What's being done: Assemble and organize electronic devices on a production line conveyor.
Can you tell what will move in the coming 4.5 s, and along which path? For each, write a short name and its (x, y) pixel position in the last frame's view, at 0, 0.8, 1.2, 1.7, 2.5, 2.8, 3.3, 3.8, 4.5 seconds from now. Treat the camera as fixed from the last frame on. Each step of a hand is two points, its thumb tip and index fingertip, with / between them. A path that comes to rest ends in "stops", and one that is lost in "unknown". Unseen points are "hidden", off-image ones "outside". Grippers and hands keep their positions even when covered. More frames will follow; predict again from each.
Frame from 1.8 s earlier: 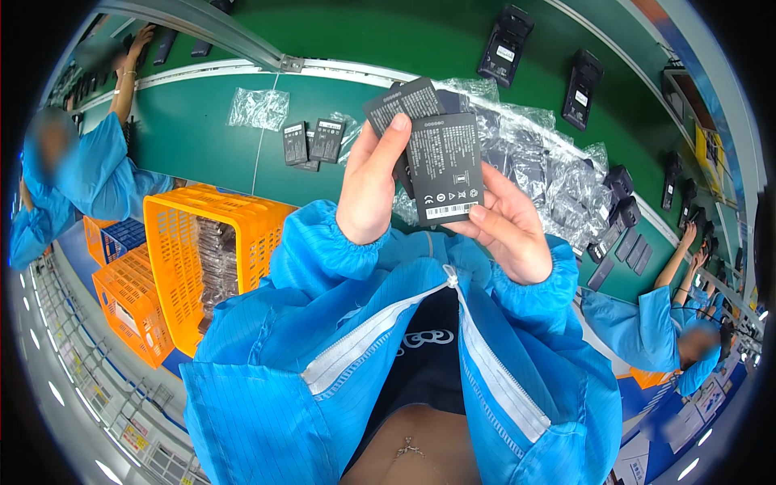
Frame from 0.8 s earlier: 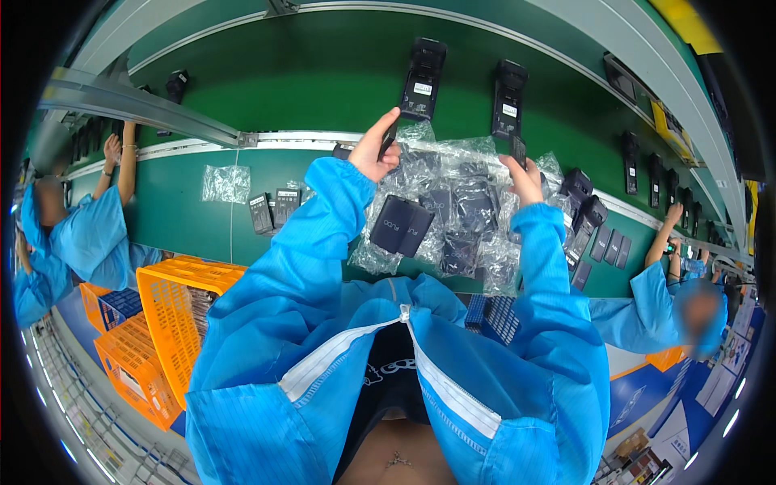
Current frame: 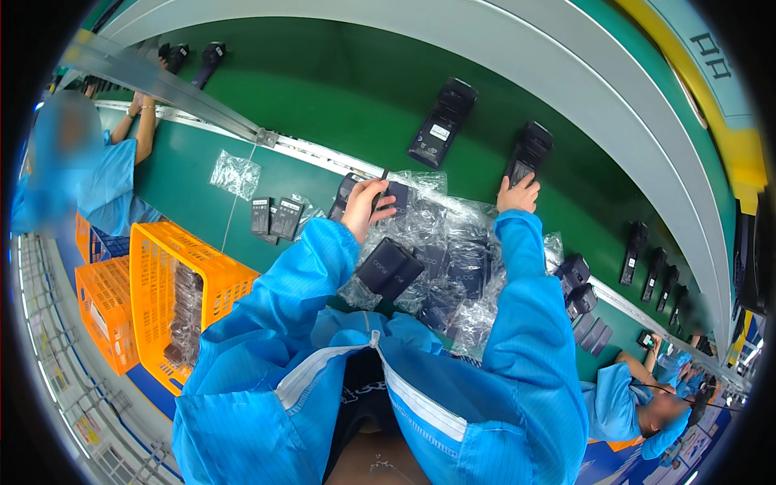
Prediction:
black battery with printed label: (523, 173) (504, 169) stops
black battery with printed label: (380, 194) (433, 132) (424, 123) (420, 115) (406, 117) (402, 115) (396, 110) (389, 108) (376, 109)
left hand: (382, 181)/(382, 180) (432, 139)/(429, 120) (429, 132)/(425, 115) (426, 126)/(420, 105) (413, 127)/(399, 108) (408, 124)/(400, 108) (403, 121)/(397, 97) (395, 121)/(381, 102) (383, 122)/(373, 94)
right hand: (506, 178)/(534, 175) (522, 214)/(551, 200) (551, 294)/(578, 285) (546, 313)/(569, 306) (515, 321)/(538, 308) (513, 321)/(536, 309) (503, 318)/(526, 306) (496, 323)/(519, 310) (488, 318)/(510, 304)

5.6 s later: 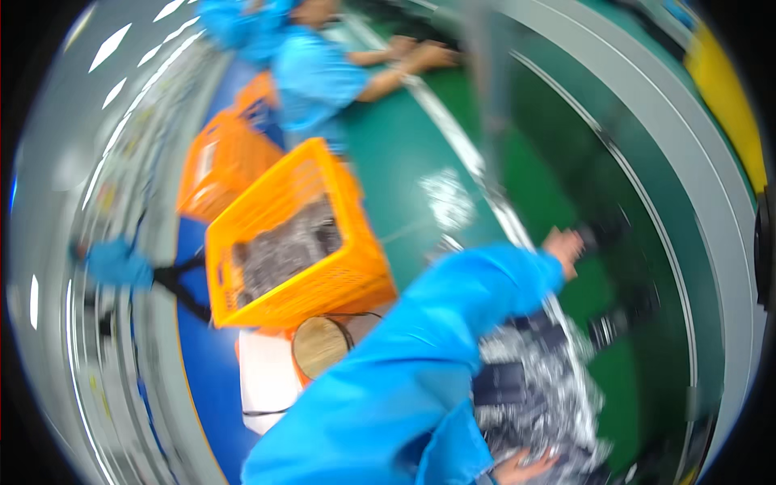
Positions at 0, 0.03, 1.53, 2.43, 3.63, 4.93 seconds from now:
dark blue FUDO battery cover: (497, 377) (497, 377) (497, 377) (488, 359) (472, 439) (475, 456)
dark blue FUDO battery cover: (500, 395) (500, 395) (500, 395) (496, 381) (542, 468) (550, 472)
left hand: (563, 260)/(567, 232) (566, 267)/(573, 234) (468, 338)/(475, 329) (474, 370)/(494, 339) (454, 436)/(438, 433) (467, 440)/(448, 435)
right hand: (537, 442)/(558, 443) (539, 441)/(558, 442) (496, 424)/(499, 416) (497, 385)/(520, 381) outside/(576, 474) outside/(575, 481)

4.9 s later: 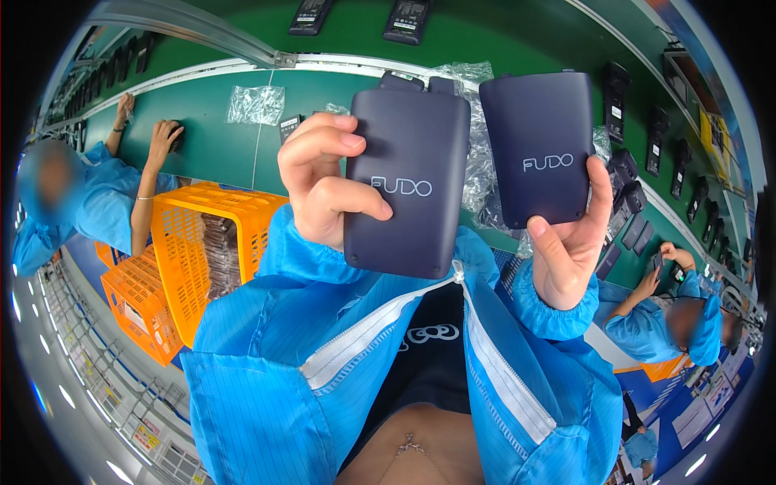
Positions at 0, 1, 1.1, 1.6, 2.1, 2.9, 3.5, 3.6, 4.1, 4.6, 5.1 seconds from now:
dark blue FUDO battery cover: (406, 182) (420, 175) (427, 174) (395, 153) (322, 135) (310, 110) (312, 92) (337, 76) (262, 48) (220, 38) (238, 25)
dark blue FUDO battery cover: (541, 150) (537, 151) (538, 150) (485, 99) (379, 12) (357, 13) outside stops
left hand: (416, 198)/(388, 208) (434, 205)/(364, 163) (445, 215)/(377, 156) (380, 177)/(381, 123) (306, 135)/(309, 126) (283, 123)/(324, 108) (316, 101)/(288, 83) (321, 107)/(294, 84) (267, 118)/(239, 109) (243, 42)/(211, 35) (260, 30)/(232, 23)
right hand: (533, 223)/(590, 154) (544, 212)/(564, 141) (547, 208)/(571, 137) (518, 119)/(508, 93) (378, 28)/(397, 13) (362, 35)/(373, 5) (313, 77)/(313, 79) (340, 64)/(339, 62) (280, 117)/(279, 82) (354, 144)/(355, 117) (354, 160)/(360, 132)

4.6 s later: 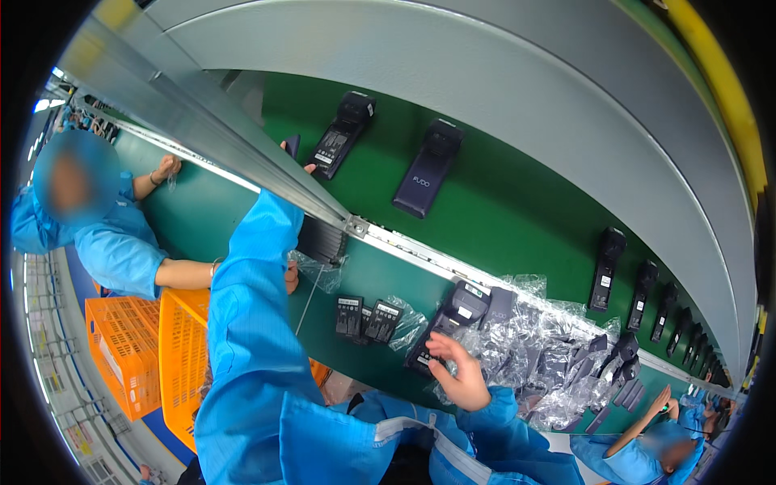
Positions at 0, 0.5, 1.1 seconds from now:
dark blue FUDO battery cover: (292, 148) (313, 139) (330, 137)
left hand: (314, 164)/(283, 139) (334, 156)/(306, 131) (335, 147)/(326, 126)
right hand: (432, 364)/(437, 335) (425, 370)/(433, 344) (423, 369)/(426, 350)

